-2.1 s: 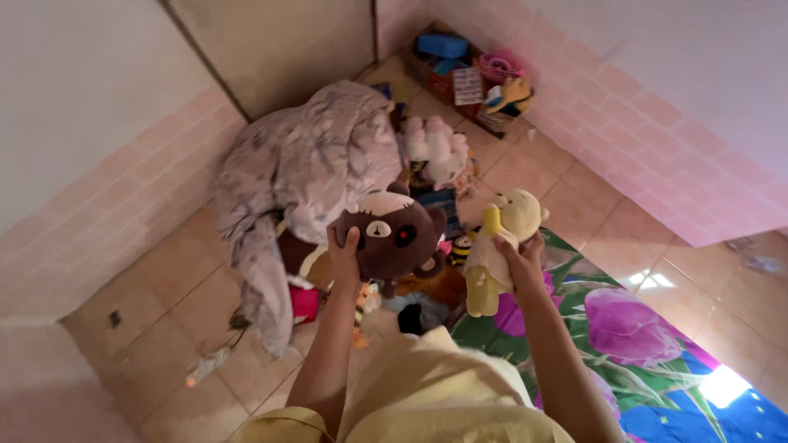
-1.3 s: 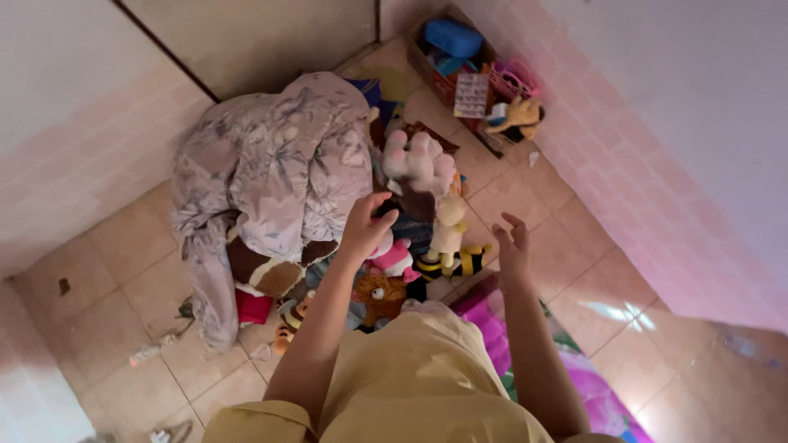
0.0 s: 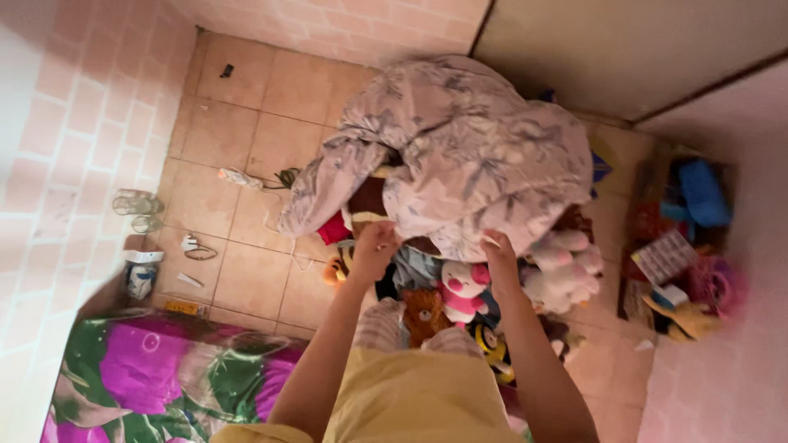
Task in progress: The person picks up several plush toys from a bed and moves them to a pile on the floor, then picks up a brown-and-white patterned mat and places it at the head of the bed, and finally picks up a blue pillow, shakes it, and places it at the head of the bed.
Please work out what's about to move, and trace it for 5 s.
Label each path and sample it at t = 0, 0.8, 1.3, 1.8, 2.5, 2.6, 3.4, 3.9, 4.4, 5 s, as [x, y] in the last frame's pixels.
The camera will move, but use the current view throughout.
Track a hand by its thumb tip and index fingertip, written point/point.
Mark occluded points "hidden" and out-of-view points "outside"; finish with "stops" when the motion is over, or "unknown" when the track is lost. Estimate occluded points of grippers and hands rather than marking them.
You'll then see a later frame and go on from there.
lilac floral blanket: [456, 154] [473, 153] [477, 111] [470, 108] stops
long brown-and-cream patterned furry pillow: [373, 203] [373, 203] [373, 203] [454, 228] [477, 235] [485, 224] [458, 147] [529, 130] [606, 217] [603, 369]
left hand: [399, 241]/[393, 224] [459, 220]/[454, 210] [439, 176]/[417, 162] [424, 214]/[419, 199] [433, 198]/[440, 195] [451, 206]/[446, 201] [396, 109]/[372, 92] [435, 153]/[424, 116] [543, 184]/[533, 137] [594, 315]/[604, 306]
right hand: [483, 239]/[485, 231] [494, 219]/[514, 216] [497, 168]/[503, 157] [468, 223]/[476, 211] [516, 249]/[533, 235] [527, 248]/[552, 236] [468, 229]/[476, 208] [577, 240]/[625, 198] [631, 299]/[635, 285] outside

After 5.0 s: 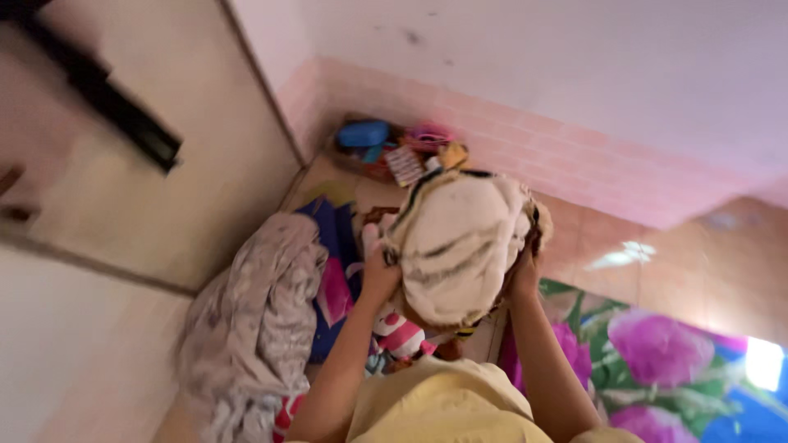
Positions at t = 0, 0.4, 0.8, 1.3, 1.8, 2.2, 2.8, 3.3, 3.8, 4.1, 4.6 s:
long brown-and-cream patterned furry pillow: [462, 246] [550, 357] outside outside outside outside outside outside outside outside outside
left hand: [401, 261]/[397, 251] [489, 297]/[479, 285] outside outside outside outside outside outside outside outside outside
right hand: [532, 241]/[524, 230] [647, 420]/[626, 398] outside outside outside outside outside outside outside outside outside

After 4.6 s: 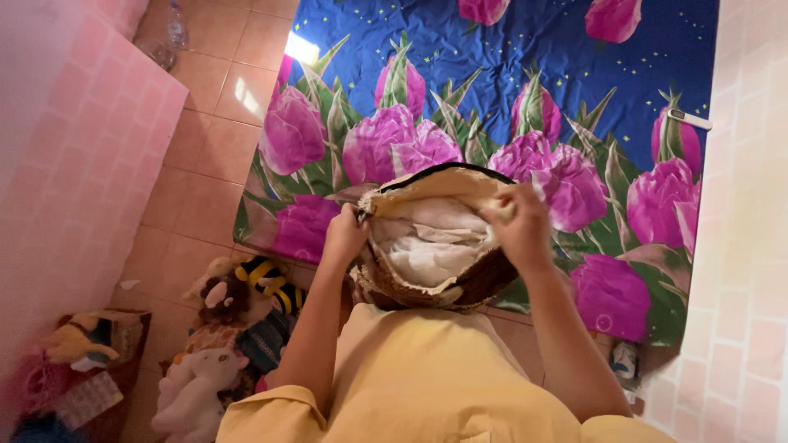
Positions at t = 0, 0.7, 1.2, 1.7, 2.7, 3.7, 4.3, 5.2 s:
long brown-and-cream patterned furry pillow: [431, 240] [436, 231] [452, 247] [486, 224] [506, 188] [481, 215] [445, 218] [388, 224]
left hand: [368, 226]/[355, 212] [365, 178]/[364, 165] [402, 254]/[395, 183] [418, 197]/[414, 176] [409, 161]/[410, 159] [442, 175]/[425, 154] [397, 225]/[391, 196] [336, 207]/[331, 203]
right hand: [483, 211]/[499, 199] [439, 223]/[429, 219] [536, 248]/[539, 241] [599, 223]/[613, 206] [618, 194]/[626, 207] [467, 253]/[484, 193] [446, 216]/[452, 209] [419, 259]/[420, 230]

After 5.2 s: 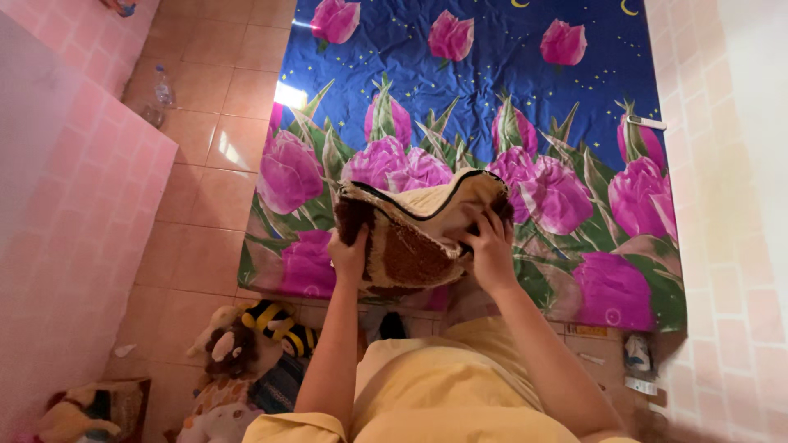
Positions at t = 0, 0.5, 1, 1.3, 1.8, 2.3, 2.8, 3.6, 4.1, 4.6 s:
long brown-and-cream patterned furry pillow: [416, 234] [422, 220] [425, 219] [442, 169] [505, 111] [539, 62] [579, 24] outside outside outside
left hand: [363, 225]/[356, 223] [422, 236]/[418, 194] [425, 225]/[418, 206] [448, 162]/[440, 146] [521, 80]/[513, 70] [514, 34]/[523, 3] outside outside outside outside
right hand: [452, 262]/[450, 234] [449, 218]/[453, 217] [506, 213]/[509, 208] [528, 192]/[526, 186] [552, 117]/[542, 116] [592, 91]/[573, 83] [633, 45]/[614, 44] outside outside outside

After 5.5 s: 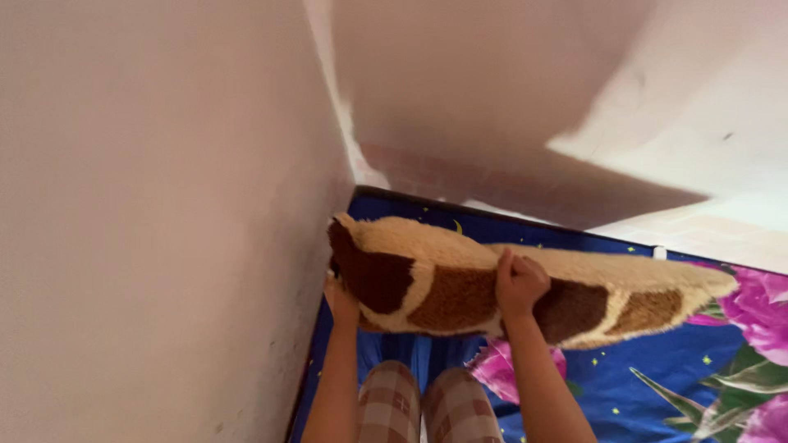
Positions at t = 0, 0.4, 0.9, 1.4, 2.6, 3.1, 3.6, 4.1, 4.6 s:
long brown-and-cream patterned furry pillow: [492, 285] [473, 259] [472, 229] [468, 242] [458, 255] [469, 253] [468, 268] [467, 253] [464, 246]
left hand: [345, 268]/[343, 256] [335, 252]/[338, 245] [361, 196]/[349, 191] [442, 228]/[442, 216] [485, 257]/[489, 231] [439, 228]/[443, 218] [408, 240]/[406, 219] [415, 242]/[409, 217] [443, 265]/[434, 238]
right hand: [506, 250]/[509, 272] [442, 231]/[447, 238] [478, 220]/[483, 218] [496, 212]/[514, 195] [520, 258]/[534, 241] [448, 249]/[458, 238] [427, 242]/[438, 223] [466, 245]/[478, 233] [481, 264]/[492, 247]

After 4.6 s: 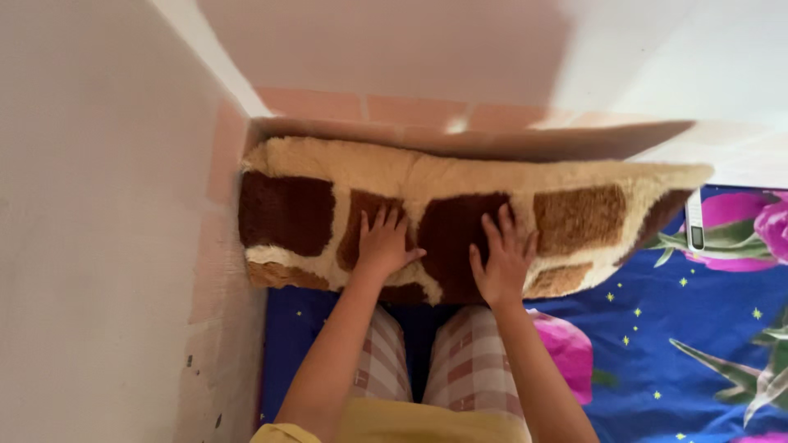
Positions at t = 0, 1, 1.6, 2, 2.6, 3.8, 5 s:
long brown-and-cream patterned furry pillow: [449, 224] [455, 262] [449, 274] [458, 268] [466, 243] [465, 212] [471, 214]
left hand: [422, 255]/[405, 217] [390, 201]/[400, 193] [397, 312]/[408, 243] [411, 289]/[408, 239] [388, 222]/[404, 201] [469, 218]/[467, 197] [385, 207]/[367, 184]
right hand: [478, 248]/[492, 222] [549, 198]/[545, 205] [470, 314]/[476, 265] [480, 245]/[472, 231] [504, 275]/[515, 230] [563, 206]/[595, 183] [447, 208]/[470, 170]

